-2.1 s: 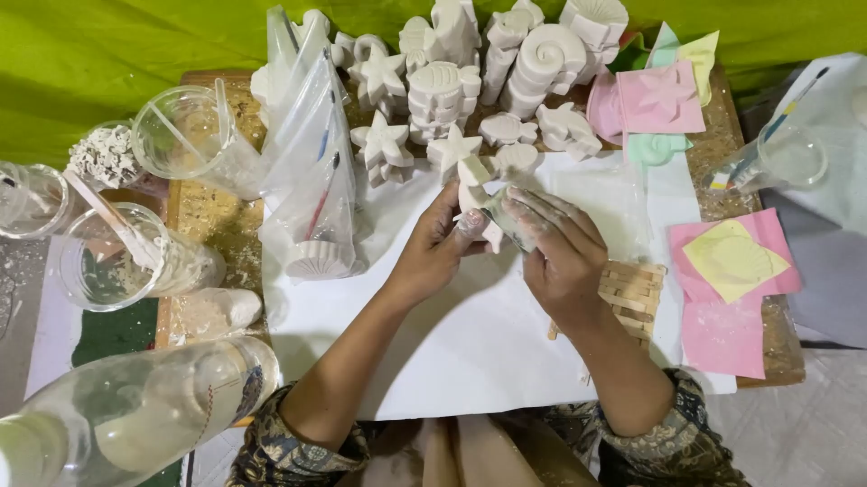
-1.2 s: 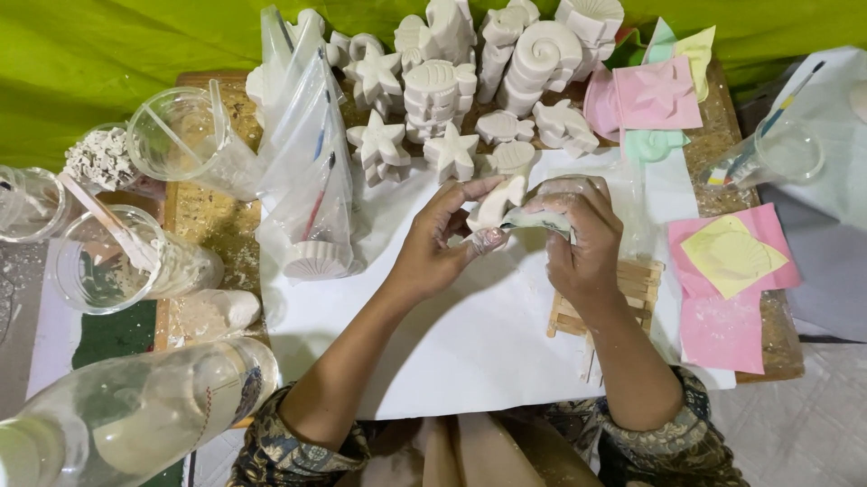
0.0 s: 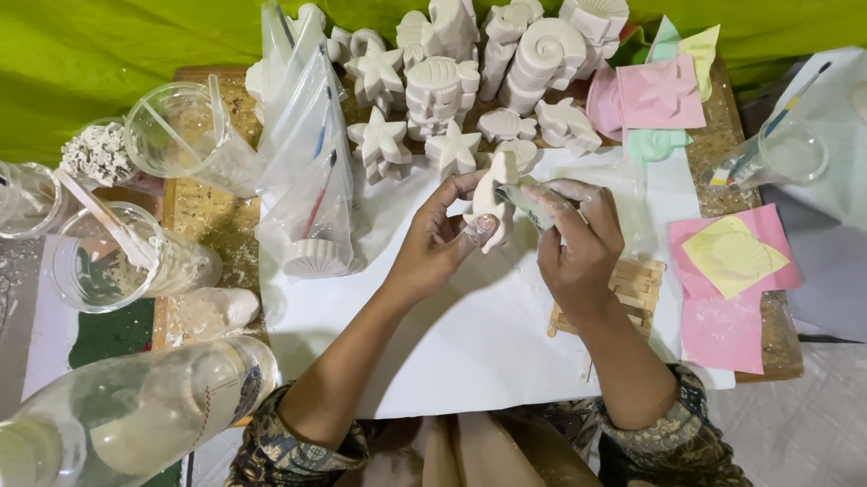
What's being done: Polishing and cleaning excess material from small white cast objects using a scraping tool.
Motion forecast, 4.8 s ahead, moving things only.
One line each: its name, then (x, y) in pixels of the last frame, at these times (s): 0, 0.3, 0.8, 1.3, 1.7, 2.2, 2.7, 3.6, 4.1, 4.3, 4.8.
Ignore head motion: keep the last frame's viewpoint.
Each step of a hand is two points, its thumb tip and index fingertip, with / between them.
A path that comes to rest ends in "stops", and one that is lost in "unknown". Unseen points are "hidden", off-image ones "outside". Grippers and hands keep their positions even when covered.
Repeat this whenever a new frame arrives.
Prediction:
white plaster dolphin cast: (490, 199) (491, 201) (487, 201) (484, 199) (488, 199) (496, 204) (493, 202) (497, 206) (493, 207) (504, 210) (495, 205)
folded gray-green sandpaper: (526, 204) (524, 205) (524, 202) (518, 213) (565, 198) (548, 197) (530, 207) (551, 187) (518, 211) (554, 183) (551, 197)
left hand: (489, 217)/(487, 177) (492, 221)/(488, 180) (488, 214)/(486, 186) (485, 212)/(489, 180) (474, 204)/(491, 175) (487, 215)/(494, 167) (486, 216)/(490, 167) (489, 217)/(496, 174) (491, 218)/(500, 175) (490, 218)/(505, 179) (487, 214)/(496, 175)
right hand: (559, 205)/(526, 193) (554, 206)/(524, 193) (544, 201)/(531, 193) (532, 207)/(522, 198) (576, 193)/(556, 179) (564, 207)/(555, 180) (550, 212)/(527, 189) (569, 194)/(551, 168) (543, 211)/(511, 190) (578, 194)/(559, 164) (566, 203)/(551, 175)

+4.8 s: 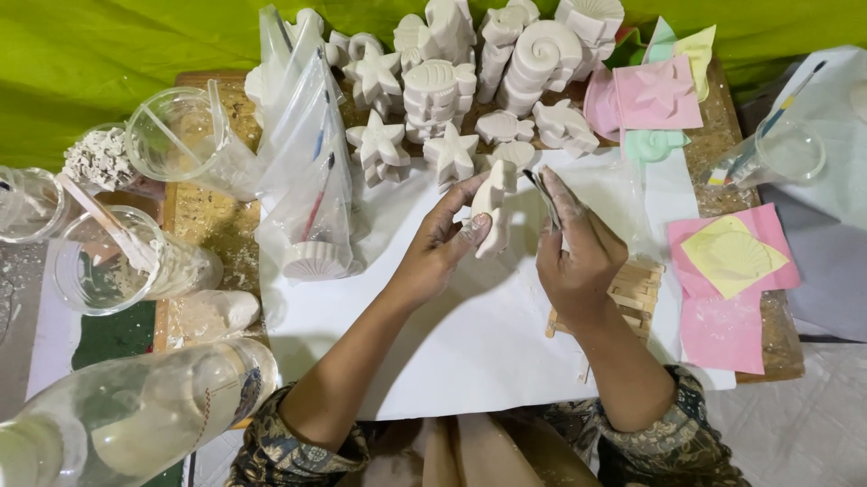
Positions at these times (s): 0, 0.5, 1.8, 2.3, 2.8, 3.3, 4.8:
white plaster dolphin cast: (490, 206) (490, 207) (462, 188) (458, 192) (456, 192) (469, 203) (473, 207)
folded gray-green sandpaper: (546, 198) (519, 208) (543, 212) (513, 228) (500, 224) (518, 203) (508, 216)
left hand: (483, 215)/(491, 176) (488, 216)/(494, 177) (459, 197)/(446, 176) (454, 198)/(446, 172) (455, 199)/(451, 165) (469, 203)/(464, 152) (474, 208)/(460, 193)
right hand: (561, 203)/(545, 175) (540, 208)/(518, 186) (544, 203)/(530, 191) (517, 220)/(500, 211) (505, 223)/(487, 217) (538, 203)/(513, 189) (522, 207)/(500, 206)

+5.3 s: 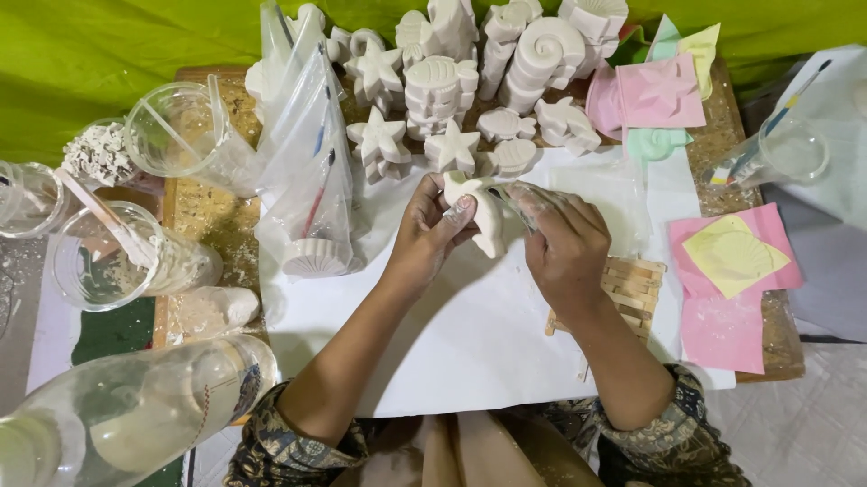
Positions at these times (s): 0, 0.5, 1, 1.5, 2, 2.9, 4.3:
folded gray-green sandpaper: (516, 207) (525, 203) (533, 200) (543, 206) (520, 211) (546, 199) (511, 212)
left hand: (463, 200)/(461, 191) (465, 201)/(467, 187) (476, 206)/(473, 189) (466, 202)/(464, 195) (471, 198)/(471, 191) (456, 192)/(460, 190) (467, 198)/(464, 171)
right hand: (532, 201)/(513, 198) (541, 200)/(521, 183) (541, 196)/(532, 175) (549, 204)/(539, 190) (530, 208)/(519, 204) (552, 196)/(541, 187) (523, 203)/(503, 190)

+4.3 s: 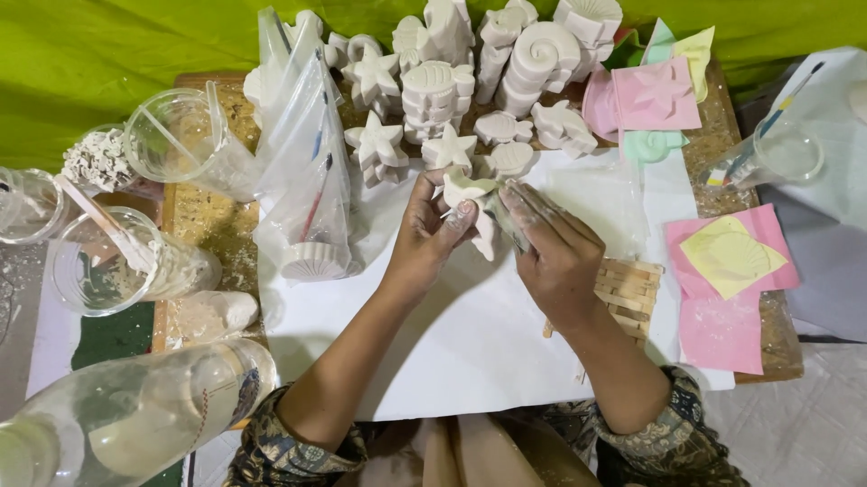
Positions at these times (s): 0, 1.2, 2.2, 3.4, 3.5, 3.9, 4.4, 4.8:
white plaster dolphin cast: (473, 204) (475, 202) (473, 202) (488, 218) (486, 218) (484, 217) (482, 212) (480, 211)
folded gray-green sandpaper: (508, 215) (520, 204) (511, 209) (531, 215) (538, 214) (524, 213) (558, 200) (545, 193)
left hand: (464, 202)/(461, 175) (483, 215)/(476, 173) (472, 203)/(479, 182) (487, 215)/(495, 208) (486, 216)/(493, 209) (483, 214)/(490, 207) (479, 212)/(488, 197) (482, 215)/(484, 193)
right hand: (520, 207)/(500, 193) (540, 202)/(511, 190) (533, 206)/(503, 194) (535, 208)/(527, 203) (539, 204)/(526, 198) (531, 207)/(517, 207) (560, 201)/(556, 211) (549, 195)/(541, 191)

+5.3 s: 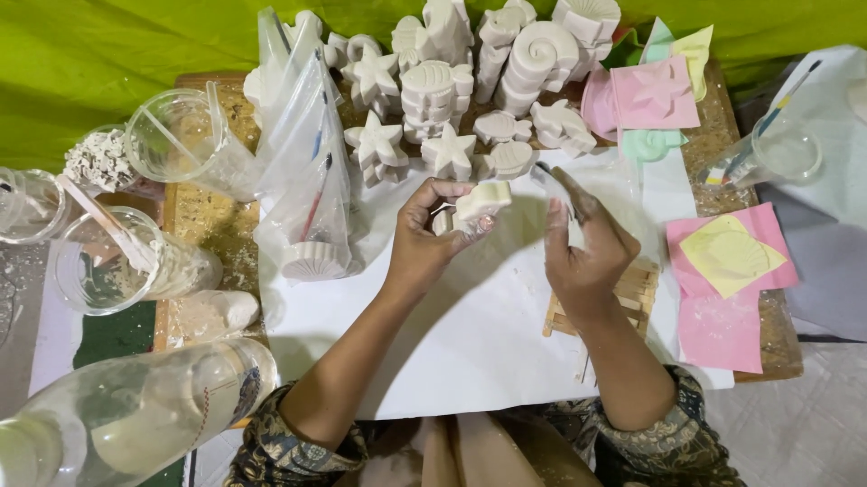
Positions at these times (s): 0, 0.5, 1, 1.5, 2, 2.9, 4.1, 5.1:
white plaster dolphin cast: (475, 206) (470, 209) (464, 217) (473, 205) (464, 204) (456, 197) (459, 183) (472, 175)
folded gray-green sandpaper: (558, 188) (518, 217) (502, 229) (548, 185) (490, 192) (486, 197) (447, 235) (472, 215)
left hand: (491, 222)/(467, 189) (489, 223)/(456, 190) (490, 228)/(454, 192) (489, 211)/(473, 172) (454, 198)/(469, 174) (446, 195)/(457, 168) (443, 194)/(452, 160) (447, 202)/(463, 172)
right hand: (562, 198)/(555, 183) (524, 205)/(511, 200) (516, 218)/(491, 209) (570, 195)/(542, 165) (513, 213)/(488, 188) (486, 232)/(487, 189) (454, 267)/(443, 230) (478, 247)/(467, 213)

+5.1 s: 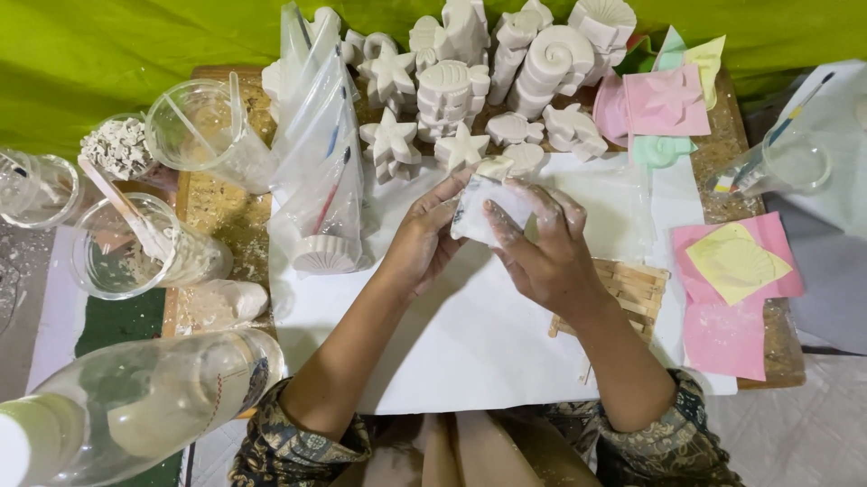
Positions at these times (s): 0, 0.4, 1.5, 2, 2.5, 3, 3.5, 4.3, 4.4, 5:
white plaster dolphin cast: (485, 173) (467, 205) (477, 214) (475, 183) (461, 218) (463, 191) (432, 185) (439, 183) stops
folded gray-green sandpaper: (486, 212) (500, 198) (502, 191) (475, 218) (496, 198) (463, 229) (496, 245) (494, 231) stops
left hand: (460, 199)/(475, 171) (466, 195)/(483, 169) (452, 176)/(499, 184) (450, 151)/(497, 188) (451, 162)/(490, 202) (444, 152)/(491, 185) (393, 152)/(447, 168) (394, 169)/(442, 165) (397, 172)/(443, 165) (399, 176)/(441, 163)
right hand: (491, 244)/(482, 210) (508, 225)/(500, 190) (500, 227)/(503, 178) (483, 243)/(471, 214) (497, 228)/(490, 191) (474, 264)/(463, 229) (526, 271)/(491, 251) (505, 234)/(492, 230) stops

